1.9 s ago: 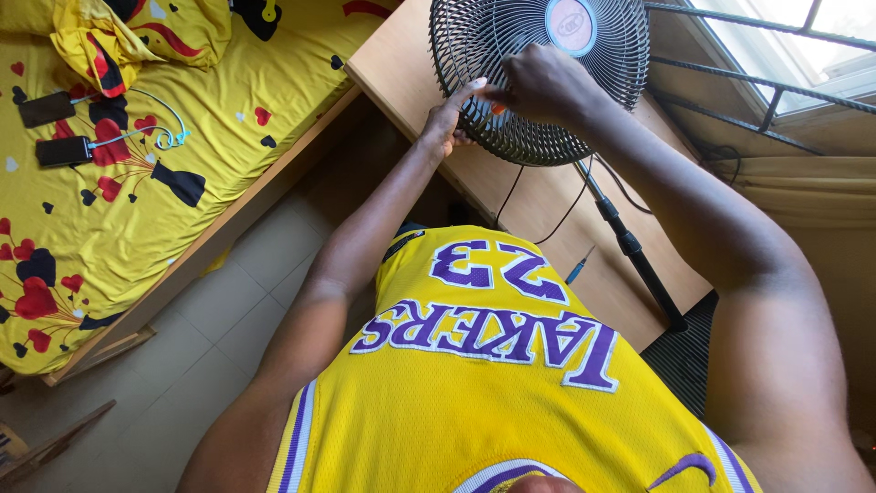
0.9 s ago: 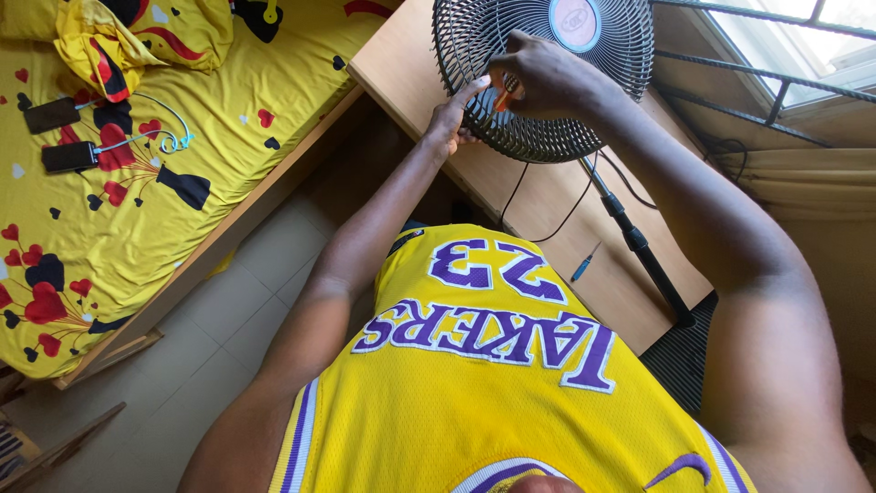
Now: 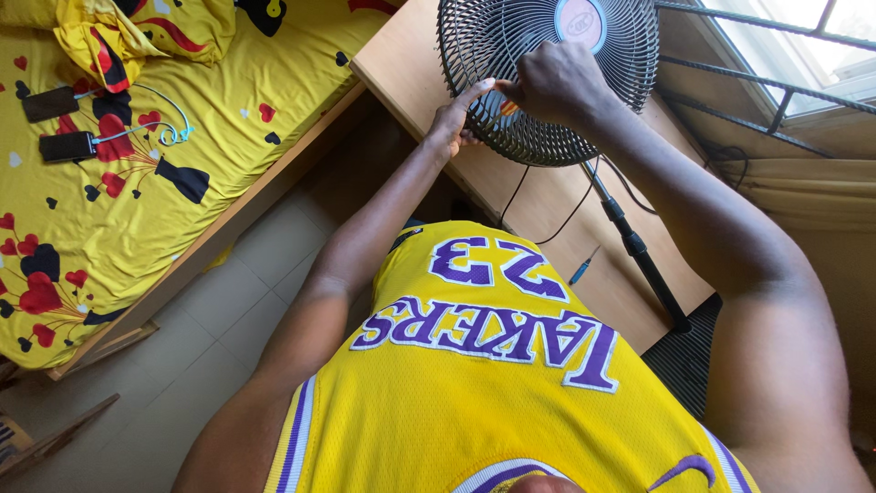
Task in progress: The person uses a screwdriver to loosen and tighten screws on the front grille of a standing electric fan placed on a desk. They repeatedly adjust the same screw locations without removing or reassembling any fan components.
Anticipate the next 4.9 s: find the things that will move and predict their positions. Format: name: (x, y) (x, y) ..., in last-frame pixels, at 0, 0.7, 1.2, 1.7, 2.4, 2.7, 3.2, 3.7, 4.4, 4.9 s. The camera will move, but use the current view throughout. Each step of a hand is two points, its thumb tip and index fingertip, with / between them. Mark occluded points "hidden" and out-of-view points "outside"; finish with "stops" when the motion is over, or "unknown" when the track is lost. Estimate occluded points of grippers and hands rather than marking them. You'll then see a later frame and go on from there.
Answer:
stars-and-stripes handled screwdriver: (509, 104) (511, 108) (511, 107) (507, 108) (516, 108) (515, 108) (518, 111) (519, 112) (521, 115) (524, 120)
right hand: (504, 92)/(538, 96) (508, 97)/(528, 92) (504, 107)/(498, 85) (516, 118)/(495, 94) (516, 98)/(540, 96) (504, 114)/(520, 83) (515, 107)/(550, 99) (498, 93)/(528, 95) (517, 98)/(553, 107) (521, 122)/(542, 118)

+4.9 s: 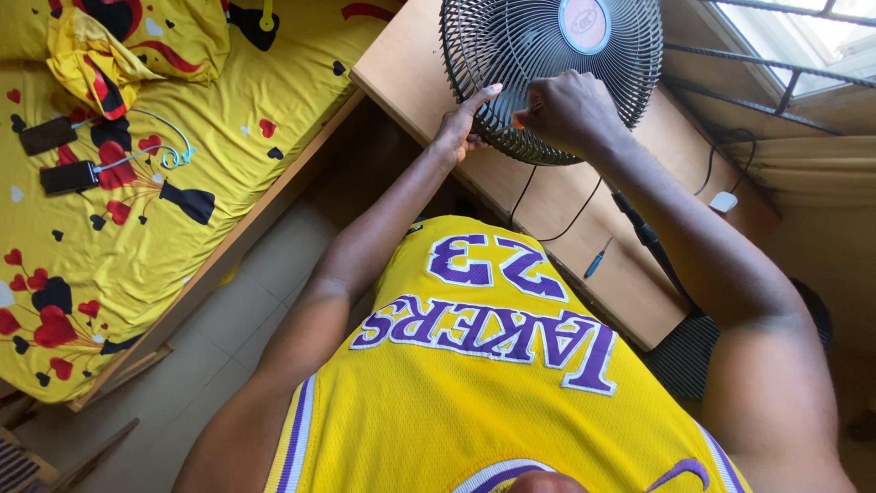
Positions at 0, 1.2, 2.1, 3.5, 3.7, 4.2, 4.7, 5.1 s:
black standing fan: (552, 68) (517, 88) (512, 90) (528, 98) stops
stars-and-stripes handled screwdriver: (521, 119) (597, 233) (545, 230) stops
small blue screwdriver: (597, 262) hidden (579, 264) (499, 164) (501, 166) (500, 167) (496, 166) (494, 172)
left hand: (496, 91)/(495, 109) (467, 102)/(472, 115) (462, 89)/(465, 107) (480, 98)/(475, 111) stops
right hand: (519, 121)/(541, 115) (588, 228)/(598, 232) (579, 257)/(589, 261) (495, 158)/(498, 150) (493, 158)/(497, 150) (492, 158)/(495, 152) stops

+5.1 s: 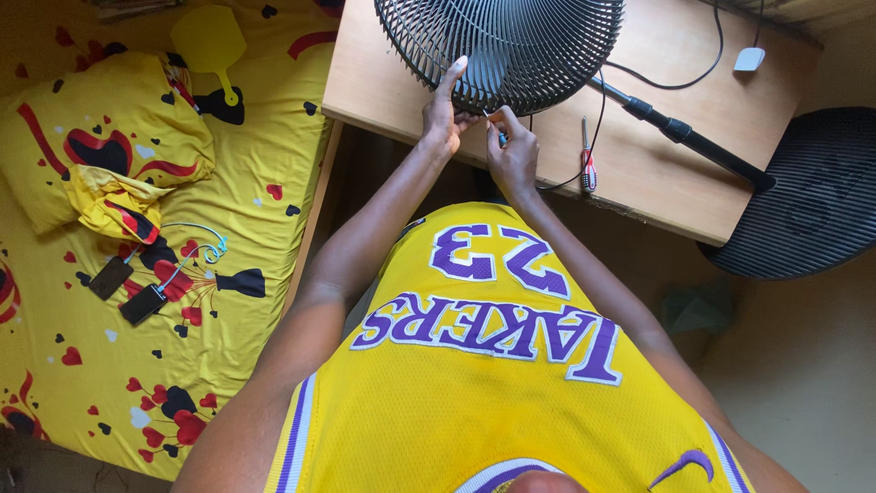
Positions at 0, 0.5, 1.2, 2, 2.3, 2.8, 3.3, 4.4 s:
left hand: (458, 67)/(467, 81) (460, 70)/(467, 81) (461, 68)/(468, 84) (462, 72)/(469, 89) (460, 73)/(468, 90) (458, 72)/(469, 89) (462, 65)/(478, 74) (461, 47)/(459, 46)
right hand: (490, 123)/(491, 120) (498, 118)/(493, 112) (489, 118)/(491, 119) (498, 114)/(489, 108) (491, 114)/(490, 112) (485, 115)/(488, 116) (500, 106)/(494, 100) (500, 103)/(491, 100)

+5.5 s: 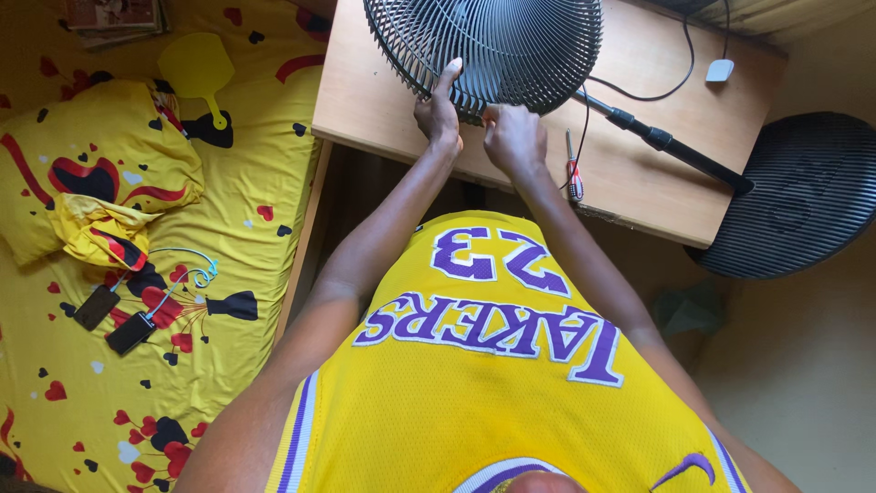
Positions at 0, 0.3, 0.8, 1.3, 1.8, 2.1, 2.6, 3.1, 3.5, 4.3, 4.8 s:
left hand: (456, 67)/(447, 70) (455, 69)/(448, 70) (456, 67)/(449, 75) (452, 67)/(449, 74) (453, 70)/(449, 74) (450, 71)/(449, 80) (448, 71)/(449, 81) (449, 73)/(447, 82) (449, 73)/(448, 84) (447, 71)/(442, 71) (444, 85)/(447, 96)
right hand: (491, 123)/(485, 121) (493, 123)/(482, 122) (491, 121)/(487, 121) (480, 124)/(483, 120) (483, 120)/(483, 119) (482, 119)/(482, 119) (473, 125)/(468, 129) (475, 127)/(471, 130) (478, 124)/(476, 120) (475, 126)/(471, 131) (475, 127)/(476, 137)

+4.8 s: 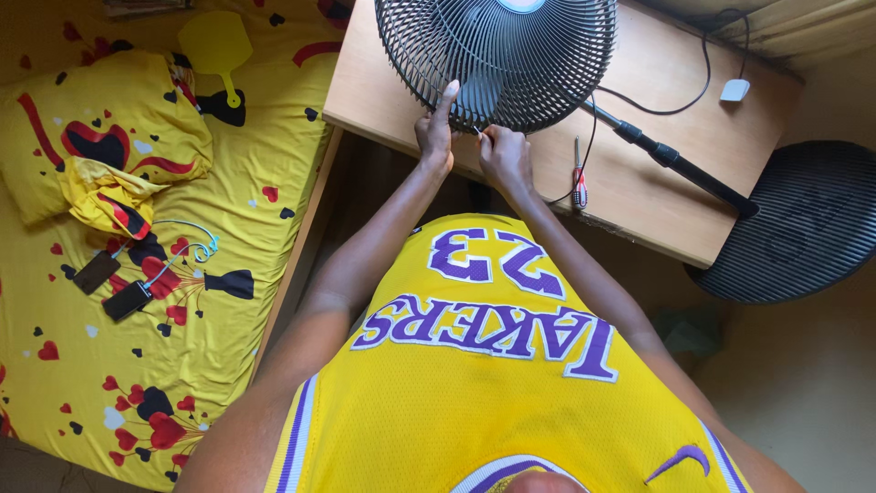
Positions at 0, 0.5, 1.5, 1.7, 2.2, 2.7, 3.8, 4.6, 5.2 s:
small blue screwdriver: hidden (486, 158) (493, 163) (485, 150) (486, 149) (481, 157) (457, 181) (449, 156) (453, 126)
left hand: (454, 89)/(456, 101) (453, 86)/(454, 102) (453, 90)/(455, 102) (452, 89)/(453, 103) (452, 87)/(454, 97) (449, 81)/(454, 94) (446, 138)/(454, 138) (463, 141)/(444, 113) (453, 128)/(455, 113)
right hand: (482, 133)/(482, 143) (479, 132)/(471, 147) (479, 133)/(467, 144) (485, 137)/(475, 143) (481, 135)/(472, 137) (477, 131)/(467, 139) (464, 150)/(463, 155) (470, 139)/(464, 144) (558, 201)/(600, 178)

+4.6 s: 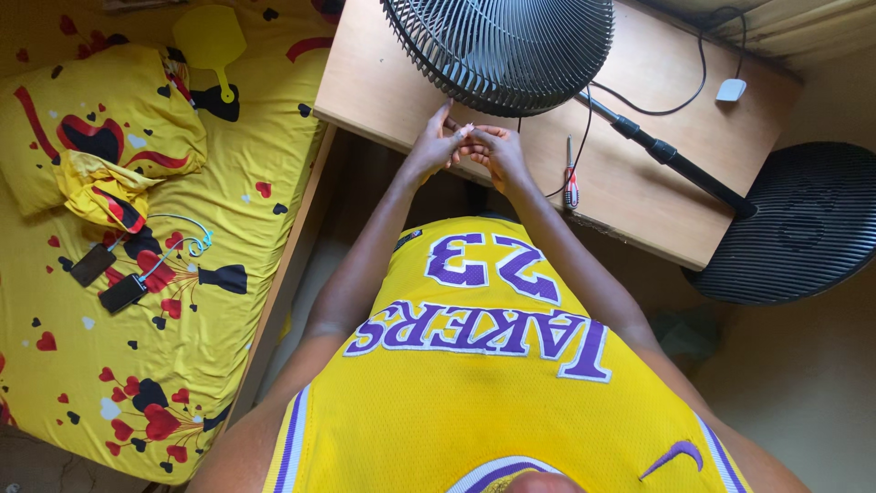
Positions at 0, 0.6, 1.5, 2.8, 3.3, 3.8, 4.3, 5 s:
stars-and-stripes handled screwdriver: (571, 181) (574, 176) (682, 104) (545, 73) (547, 73) (546, 73) (556, 53) (509, 33)
small blue screwdriver: (452, 144) (458, 113) (456, 100) (481, 106) (476, 104) (479, 97) (475, 99) (472, 105)
left hand: (466, 129)/(448, 100) (458, 114)/(460, 100) (459, 100)/(463, 94) (480, 112)/(480, 104) (476, 108)/(473, 104) stops
right hand: (473, 127)/(467, 132) (557, 195)/(600, 174) (672, 118)/(687, 96) (563, 54)/(548, 63) (564, 56)/(555, 61) (558, 59)/(552, 59) (560, 44)/(557, 39) (502, 33)/(514, 25)

